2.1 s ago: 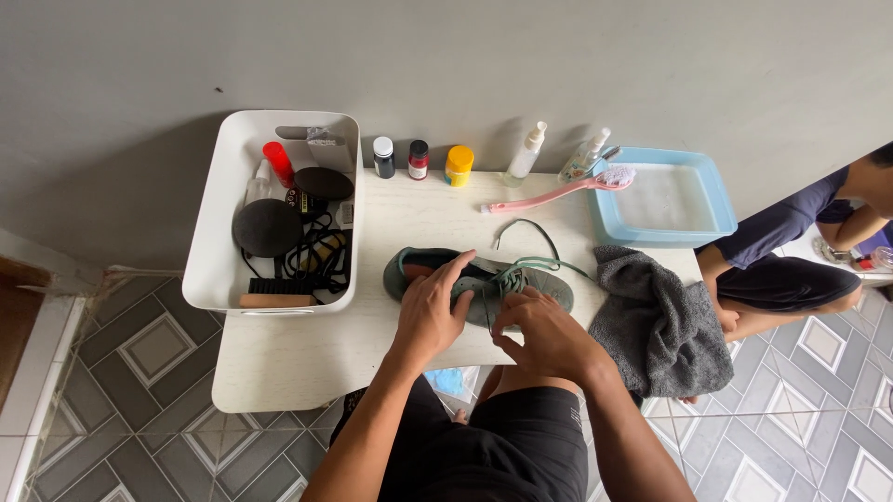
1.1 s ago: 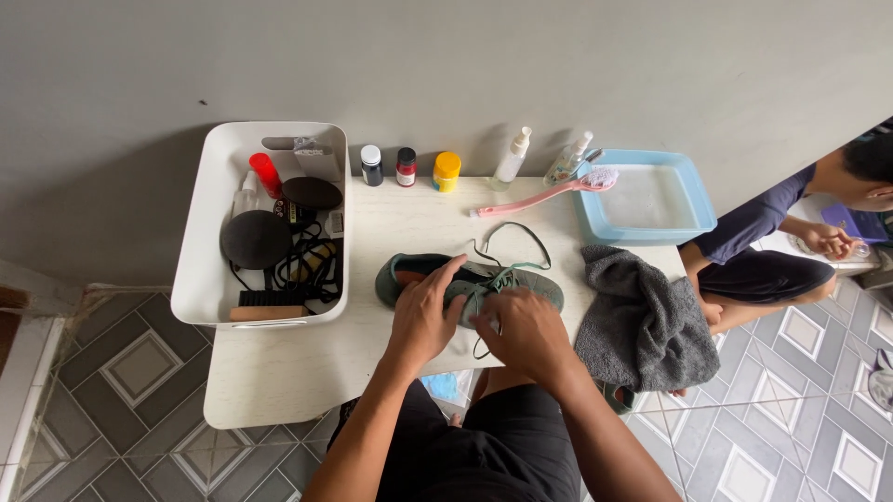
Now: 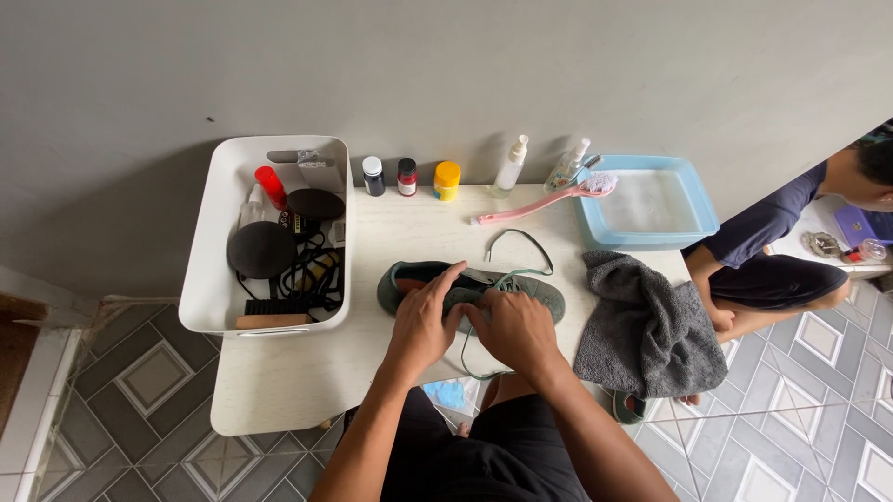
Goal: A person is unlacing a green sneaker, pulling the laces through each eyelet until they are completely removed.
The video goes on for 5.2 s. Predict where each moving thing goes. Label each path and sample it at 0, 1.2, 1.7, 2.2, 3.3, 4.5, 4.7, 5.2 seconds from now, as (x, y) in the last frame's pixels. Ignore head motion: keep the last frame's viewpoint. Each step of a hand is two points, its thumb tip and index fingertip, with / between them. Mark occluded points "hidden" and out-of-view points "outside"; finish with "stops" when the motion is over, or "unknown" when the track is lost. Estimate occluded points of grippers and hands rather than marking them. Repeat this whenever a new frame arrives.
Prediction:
right hand: (475, 311)/(487, 315) outside (471, 318)/(487, 317) (469, 363)/(482, 374) (500, 288)/(498, 288) (497, 280)/(493, 276) (525, 253)/(519, 246) (516, 263)/(505, 243)

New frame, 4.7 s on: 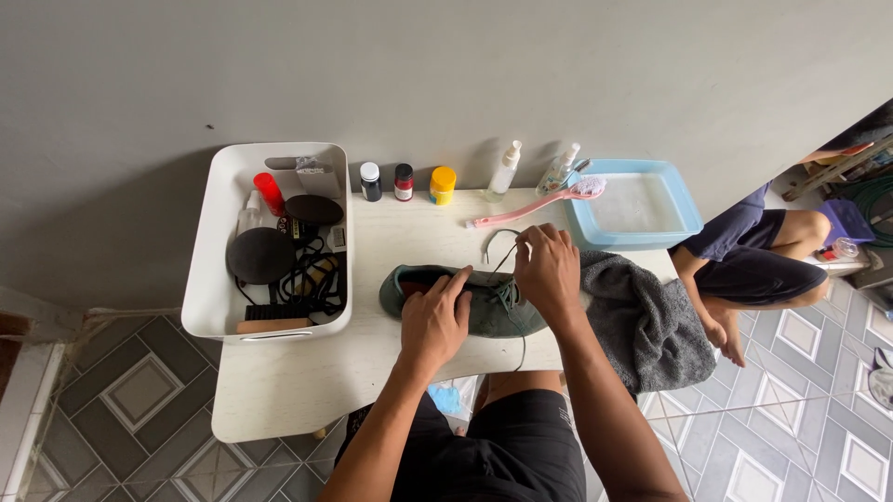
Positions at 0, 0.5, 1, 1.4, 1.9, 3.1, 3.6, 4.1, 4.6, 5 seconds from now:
green shoelace: (508, 287) (507, 284) (502, 288) (507, 276) (502, 277) (511, 257) (508, 251) (510, 251) (504, 263) (504, 266)
left hand: (469, 295)/(470, 269) (468, 295)/(469, 270) (468, 297)/(470, 272) (469, 296)/(470, 271) (468, 295)/(472, 269) (468, 296)/(471, 271) (465, 295)/(455, 286) (473, 301)/(466, 285) (457, 303)/(456, 289) (457, 304)/(456, 291)
right hand: (520, 252)/(515, 245) (512, 262)/(501, 243) (499, 278)/(490, 270) (515, 265)/(501, 231) (502, 265)/(495, 242) (529, 257)/(524, 232) (509, 293)/(500, 280) (493, 306)/(491, 299) (482, 321)/(487, 315) (486, 324)/(486, 325)

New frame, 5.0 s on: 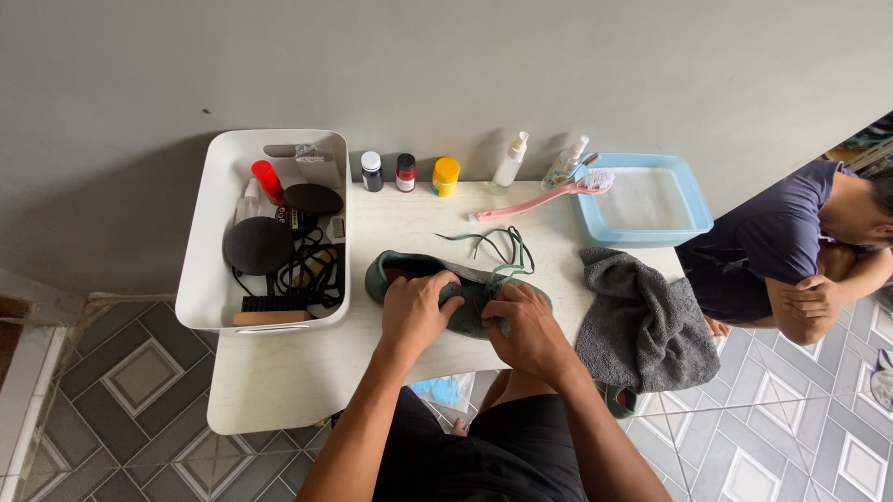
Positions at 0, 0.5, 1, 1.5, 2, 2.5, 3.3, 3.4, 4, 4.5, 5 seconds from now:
green shoelace: (507, 262) (506, 261) (499, 260) (497, 266) (489, 267) (495, 284) (492, 283) (491, 278) (492, 283) (487, 266) (483, 264)
right hand: (486, 322)/(486, 322) (480, 326)/(484, 329) (462, 306)/(481, 310) (470, 347)/(484, 349) (472, 303)/(485, 308) (485, 330)/(494, 333) (471, 345)/(481, 334) (467, 326)/(482, 317) (488, 324)/(496, 328) (472, 306)/(478, 285) (474, 311)/(467, 288)

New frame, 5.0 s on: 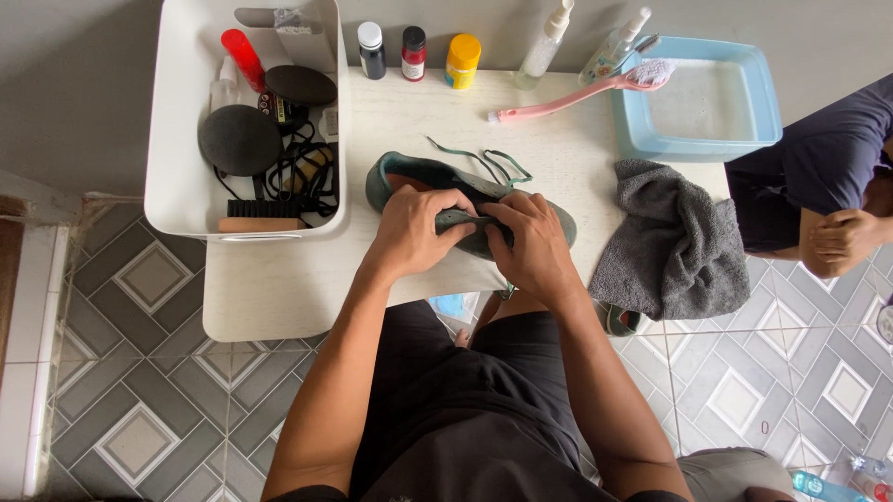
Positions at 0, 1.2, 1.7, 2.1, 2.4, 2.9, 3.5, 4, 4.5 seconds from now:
green shoelace: (502, 176) (510, 181) (512, 185) (517, 192) (512, 203) (508, 201) stops
right hand: (488, 230)/(482, 203) (492, 227)/(489, 201) (487, 226)/(495, 230) (484, 237)/(493, 244) (488, 280)/(499, 277) (530, 220)/(517, 213) (520, 226)/(517, 225) (506, 238)/(517, 232) (504, 241)/(507, 236)

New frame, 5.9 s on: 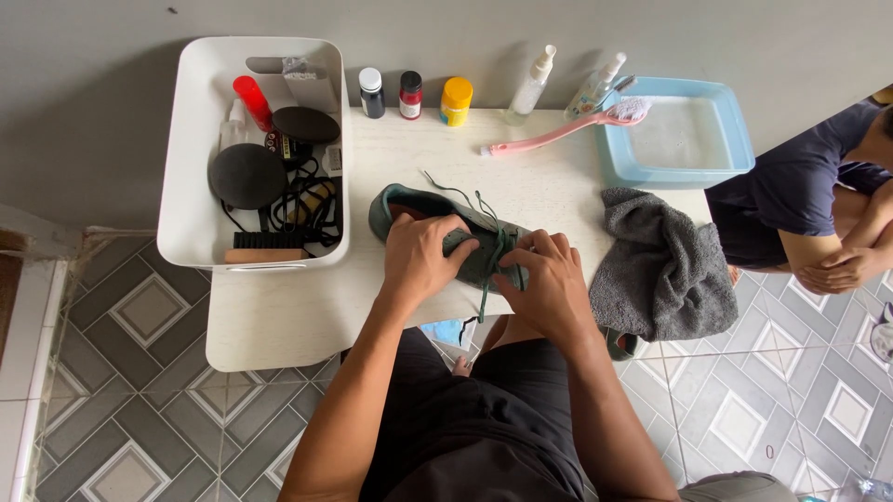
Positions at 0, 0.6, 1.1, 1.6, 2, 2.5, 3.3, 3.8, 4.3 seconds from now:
right hand: (501, 280)/(506, 271) (501, 335)/(518, 337) (492, 273)/(504, 264) (498, 291)/(504, 299) (503, 313)/(511, 306) (499, 276)/(505, 271) (507, 291)/(510, 289) (503, 298)/(511, 288) (502, 281)/(509, 283)

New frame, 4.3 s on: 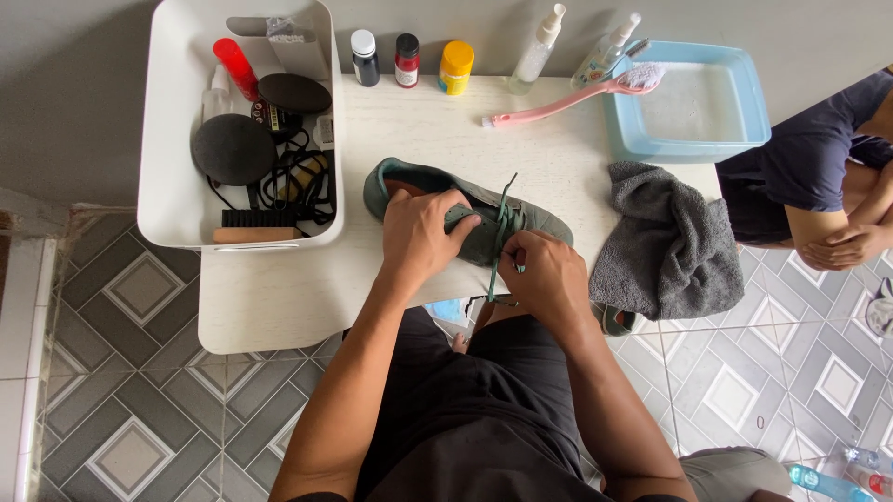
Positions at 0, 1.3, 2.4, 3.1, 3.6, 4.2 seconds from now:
green shoelace: (505, 233) (506, 243) (488, 264) (494, 249) stops
left hand: (471, 219)/(464, 215) (473, 221)/(464, 218) (475, 238)/(469, 231) (473, 228)/(465, 222) stops
right hand: (505, 261)/(511, 262) (506, 271)/(513, 273) (498, 250)/(498, 226) (502, 240)/(507, 238) (500, 235)/(508, 239) (496, 253)/(506, 257)

